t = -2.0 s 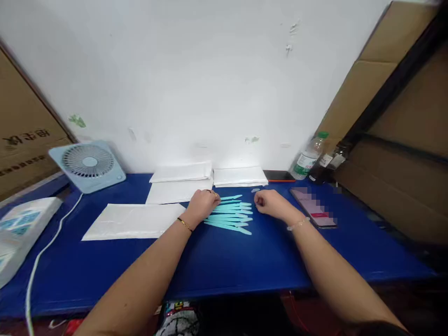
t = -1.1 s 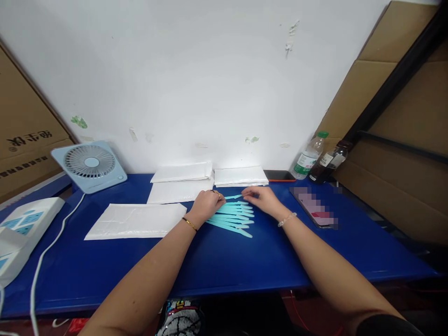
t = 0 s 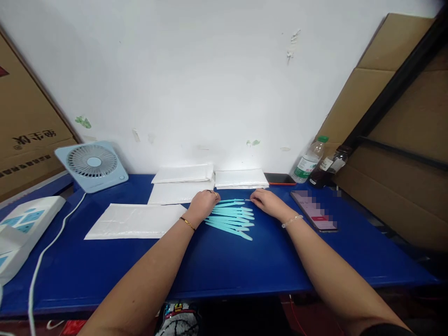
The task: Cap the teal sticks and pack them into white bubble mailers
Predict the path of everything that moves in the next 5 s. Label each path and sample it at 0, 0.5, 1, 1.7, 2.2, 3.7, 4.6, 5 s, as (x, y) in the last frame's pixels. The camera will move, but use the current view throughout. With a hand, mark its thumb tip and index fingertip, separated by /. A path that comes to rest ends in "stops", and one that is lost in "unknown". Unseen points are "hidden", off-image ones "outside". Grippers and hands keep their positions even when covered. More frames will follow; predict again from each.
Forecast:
white bubble mailer: (137, 221) (137, 221) (137, 221) (137, 221) (137, 221) (137, 221) (204, 204) (224, 206)
bunch of teal sticks: (231, 217) (231, 217) (236, 216) (234, 216) (231, 209) (250, 201) (250, 201) (274, 186)
left hand: (216, 200)/(218, 204) (220, 200)/(220, 204) (231, 230)/(229, 208) (229, 220)/(227, 216) (230, 191)/(224, 183) (244, 216)/(242, 209) (218, 213)/(220, 193) (248, 213)/(249, 194)
right hand: (254, 199)/(251, 201) (246, 200)/(244, 203) (242, 227)/(235, 199) (240, 221)/(235, 216) (244, 214)/(240, 209) (241, 192)/(236, 200) (251, 188)/(249, 197) (259, 176)/(257, 184)

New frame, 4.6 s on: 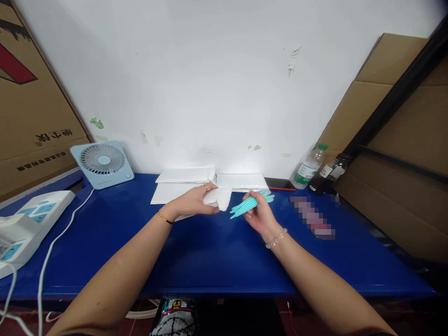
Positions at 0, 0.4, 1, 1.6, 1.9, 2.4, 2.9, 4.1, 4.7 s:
white bubble mailer: (204, 203) (224, 206) (220, 205) (222, 217) (240, 165) (240, 178) stops
white bubble mailer: (175, 193) (175, 193) (175, 193) (175, 193) (175, 193) (181, 193) (191, 206) (213, 194) (189, 179)
bunch of teal sticks: (249, 203) (271, 189) hidden hidden hidden hidden hidden hidden hidden
left hand: (218, 212)/(221, 194) (246, 214)/(248, 196) (209, 171)/(236, 172) (228, 198)/(239, 208) (211, 180)/(219, 184) (188, 197)/(197, 186) (199, 224)/(199, 191) (201, 195)/(216, 184) (179, 182)/(189, 166)
right hand: (250, 191)/(248, 199) (258, 179)/(256, 187) (229, 171)/(225, 157) (250, 199)/(243, 180) (260, 171)/(258, 172) (257, 175)/(261, 170) (227, 207)/(227, 192) (242, 216)/(239, 193) (232, 217)/(228, 205)

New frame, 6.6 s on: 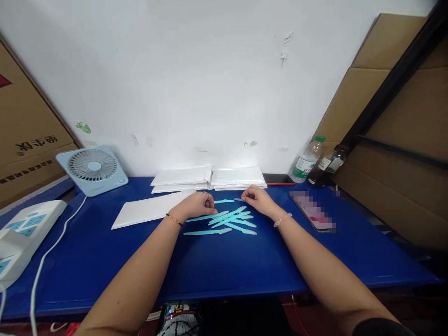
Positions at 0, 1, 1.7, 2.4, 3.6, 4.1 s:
left hand: (216, 213)/(212, 209) (218, 202)/(216, 203) (227, 215)/(225, 213) (221, 203)/(219, 199) (225, 211)/(222, 214) (215, 201)/(213, 203)
right hand: (243, 198)/(243, 199) (240, 195)/(244, 201) (239, 211)/(240, 208) (245, 210)/(245, 207) (246, 209)/(248, 211) (247, 200)/(248, 203)

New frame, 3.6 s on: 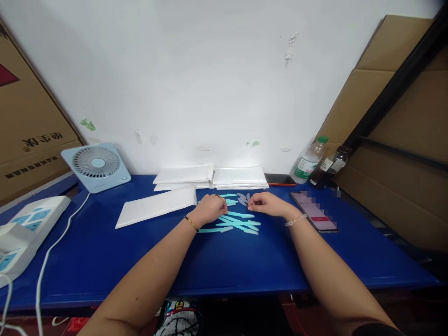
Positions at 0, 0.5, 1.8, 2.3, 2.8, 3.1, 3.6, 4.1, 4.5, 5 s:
teal stick: (212, 230) (212, 230) (212, 230) (212, 230) (212, 230) (212, 230) (212, 230) (223, 224) (228, 211) hidden
teal stick: hidden hidden (238, 226) (238, 226) (240, 226) (239, 217) (226, 200) hidden hidden hidden
teal stick: hidden hidden (241, 222) (235, 206) hidden hidden hidden hidden hidden hidden
left hand: (227, 210)/(224, 213) (217, 200)/(215, 202) (229, 216)/(227, 213) (224, 205)/(221, 206) (227, 219)/(226, 216) (225, 213)/(223, 214) (216, 199)/(213, 201) (216, 229)/(216, 228) (224, 215)/(221, 216) (227, 204)/(224, 211)
right hand: (248, 209)/(250, 210) (249, 200)/(249, 202) (250, 206)/(251, 207) (248, 208)/(249, 209) (251, 203)/(250, 204) (251, 220)/(253, 220) (250, 198)/(250, 200) (238, 229)/(235, 221) (239, 208)/(238, 207) (253, 197)/(251, 199)

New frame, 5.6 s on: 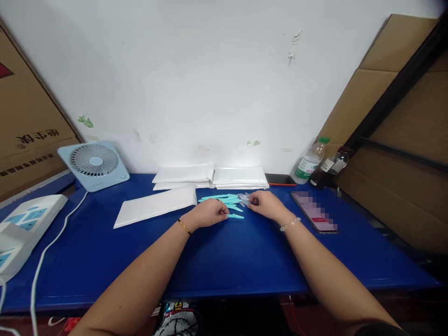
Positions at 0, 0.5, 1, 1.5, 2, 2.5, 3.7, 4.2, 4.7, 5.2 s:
teal stick: (233, 217) (231, 214) (231, 213) (222, 231) stops
teal stick: hidden hidden hidden (233, 208) (231, 211) (231, 212) (227, 221) stops
clear plastic cap: hidden hidden hidden hidden hidden hidden (247, 199) (253, 204) (251, 206) (248, 209)
left hand: (226, 218)/(226, 219) (225, 215)/(224, 216) (225, 217)/(223, 216) (226, 212)/(225, 208) (220, 212)/(219, 213) (221, 212)/(219, 214) (226, 204)/(225, 200) (225, 203)/(224, 203) stops
right hand: (252, 205)/(252, 204) (252, 208)/(252, 209) (247, 215)/(244, 217) (249, 205)/(247, 207) (249, 206)/(248, 205) (260, 197)/(259, 198) (247, 201)/(249, 202) (257, 208)/(258, 208) (254, 208)/(255, 208) (250, 211)/(251, 211)

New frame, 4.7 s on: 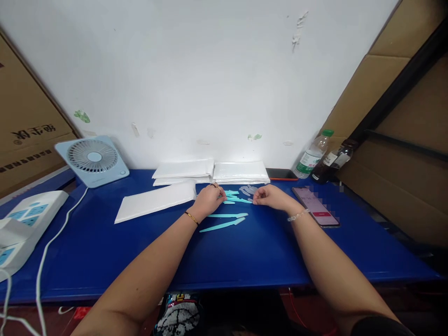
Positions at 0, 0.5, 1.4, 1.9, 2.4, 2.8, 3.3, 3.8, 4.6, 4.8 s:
teal stick: (237, 201) (236, 203) (230, 211) stops
left hand: (225, 198)/(224, 199) (225, 201)/(224, 202) (221, 199)/(218, 201) (223, 200)/(221, 203) (223, 199)/(223, 196) (223, 198)/(220, 200) (222, 198)/(220, 201) (226, 200)/(224, 203) (222, 195)/(221, 195) (221, 189)/(221, 192)
right hand: (255, 202)/(256, 203) (250, 206)/(251, 206) (248, 199)/(249, 200) (242, 202)/(243, 204) (259, 188)/(257, 188) (251, 193)/(251, 195) (252, 200)/(251, 202) (244, 203)/(242, 204) (254, 193)/(254, 194) (254, 193)/(253, 194)

